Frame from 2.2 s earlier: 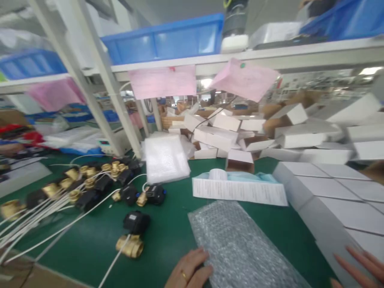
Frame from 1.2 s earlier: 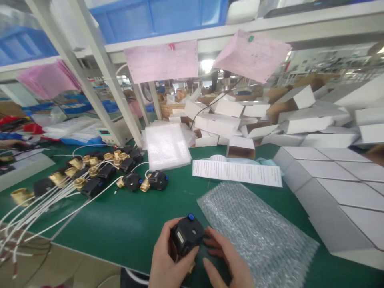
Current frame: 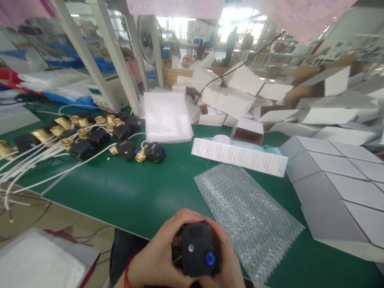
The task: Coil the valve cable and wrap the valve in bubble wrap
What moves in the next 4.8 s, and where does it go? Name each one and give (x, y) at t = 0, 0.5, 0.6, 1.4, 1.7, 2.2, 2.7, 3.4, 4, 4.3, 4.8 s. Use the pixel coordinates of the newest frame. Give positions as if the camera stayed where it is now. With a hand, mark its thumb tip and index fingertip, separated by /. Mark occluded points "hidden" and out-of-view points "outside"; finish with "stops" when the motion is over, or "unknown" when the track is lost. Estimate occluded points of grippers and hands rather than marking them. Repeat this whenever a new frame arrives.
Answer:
brass valve with black actuator and white cable: (197, 250) (198, 256) (198, 256) (197, 257) (196, 251) (192, 246) (192, 238) (192, 230) (198, 201) (200, 166) (204, 175)
left hand: (191, 268)/(203, 224) outside/(201, 230) outside/(201, 230) (193, 279)/(199, 226) (182, 261)/(201, 225) (187, 251)/(205, 221) (190, 241)/(205, 217) (201, 260)/(193, 203) (210, 230)/(209, 190) (207, 176)/(211, 157) (208, 175)/(213, 158)
right hand: (195, 253)/(204, 221) (195, 253)/(203, 220) (195, 252)/(202, 220) (195, 262)/(203, 227) (197, 253)/(201, 227) (192, 250)/(198, 220) (187, 249)/(197, 215) (192, 251)/(196, 214) (203, 221)/(205, 188) (211, 177)/(210, 155) (212, 177)/(209, 157)

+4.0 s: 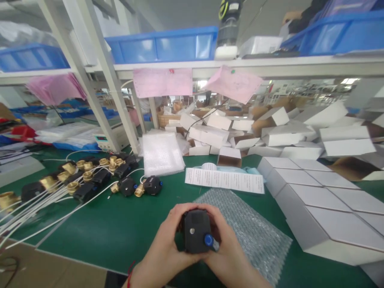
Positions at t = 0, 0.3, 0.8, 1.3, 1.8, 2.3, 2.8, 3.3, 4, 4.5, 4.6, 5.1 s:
brass valve with black actuator and white cable: (197, 231) (198, 193) (200, 195) (201, 194) (201, 193) (201, 193) (200, 194) (193, 185) (194, 191) (200, 188) (200, 189) (194, 201)
left hand: (204, 249)/(199, 210) (200, 201)/(201, 183) (202, 201)/(203, 184) (202, 200)/(202, 182) (204, 200)/(203, 182) (200, 199)/(203, 183) (197, 199)/(203, 185) (198, 193)/(191, 179) (191, 180)/(192, 184) (191, 178)/(194, 186) (191, 177)/(194, 186) (194, 181)/(196, 190)
right hand: (198, 241)/(195, 209) (203, 201)/(200, 182) (205, 202)/(200, 184) (205, 200)/(201, 182) (204, 201)/(203, 182) (204, 201)/(202, 182) (204, 201)/(202, 182) (204, 195)/(205, 181) (199, 196)/(193, 197) (207, 188)/(201, 191) (208, 188)/(202, 191) (201, 198)/(197, 210)

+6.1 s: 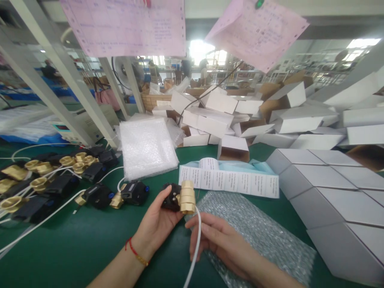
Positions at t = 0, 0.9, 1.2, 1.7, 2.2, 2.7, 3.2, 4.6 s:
brass valve with black actuator and white cable: (180, 198) (192, 222) (180, 205) (189, 216) (190, 206) (189, 213) (194, 224) (187, 217)
left hand: (171, 188)/(178, 187) (190, 203)/(189, 199) (184, 196)/(176, 190) (181, 193)/(187, 198) (190, 197)/(184, 196) (187, 199)/(186, 204) (196, 208)/(192, 207) (190, 208)/(185, 203)
right hand: (199, 224)/(188, 229) (202, 214)/(208, 228) (198, 249)/(203, 259) (205, 222)/(200, 228) (207, 228)/(194, 232) (207, 215)/(202, 209) (209, 218)/(205, 213) (207, 221)/(208, 239)

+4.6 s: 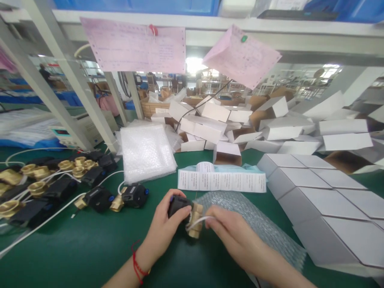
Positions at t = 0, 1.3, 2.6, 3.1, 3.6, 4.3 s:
brass valve with black actuator and white cable: (187, 215) (194, 219) (194, 218) (192, 218) (192, 220) (263, 173)
clear bubble wrap bag: (250, 234) (250, 234) (250, 234) (250, 234) (250, 234) (235, 234)
left hand: (189, 207)/(185, 203) (195, 211)/(189, 206) (197, 214)/(188, 205) (197, 214)/(188, 204) (192, 210)/(186, 206) (258, 280)/(258, 284)
right hand: (205, 218)/(206, 234) (200, 217)/(204, 228) (206, 211)/(205, 224) (204, 211)/(206, 225) (201, 211)/(202, 204) (287, 184)/(267, 178)

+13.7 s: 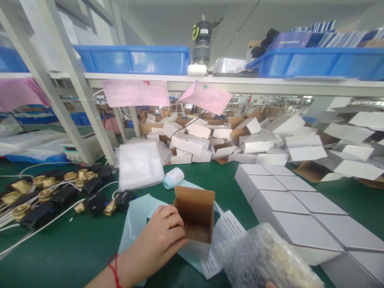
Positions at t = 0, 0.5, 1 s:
brass valve with black actuator and white cable: hidden (200, 240) (198, 228)
clear bubble wrap bag: hidden (198, 236) (198, 225)
small open white cardboard box: (193, 220) (194, 230) (196, 218)
left hand: (190, 238)/(183, 242) (184, 255)/(188, 269) (183, 245)/(191, 241)

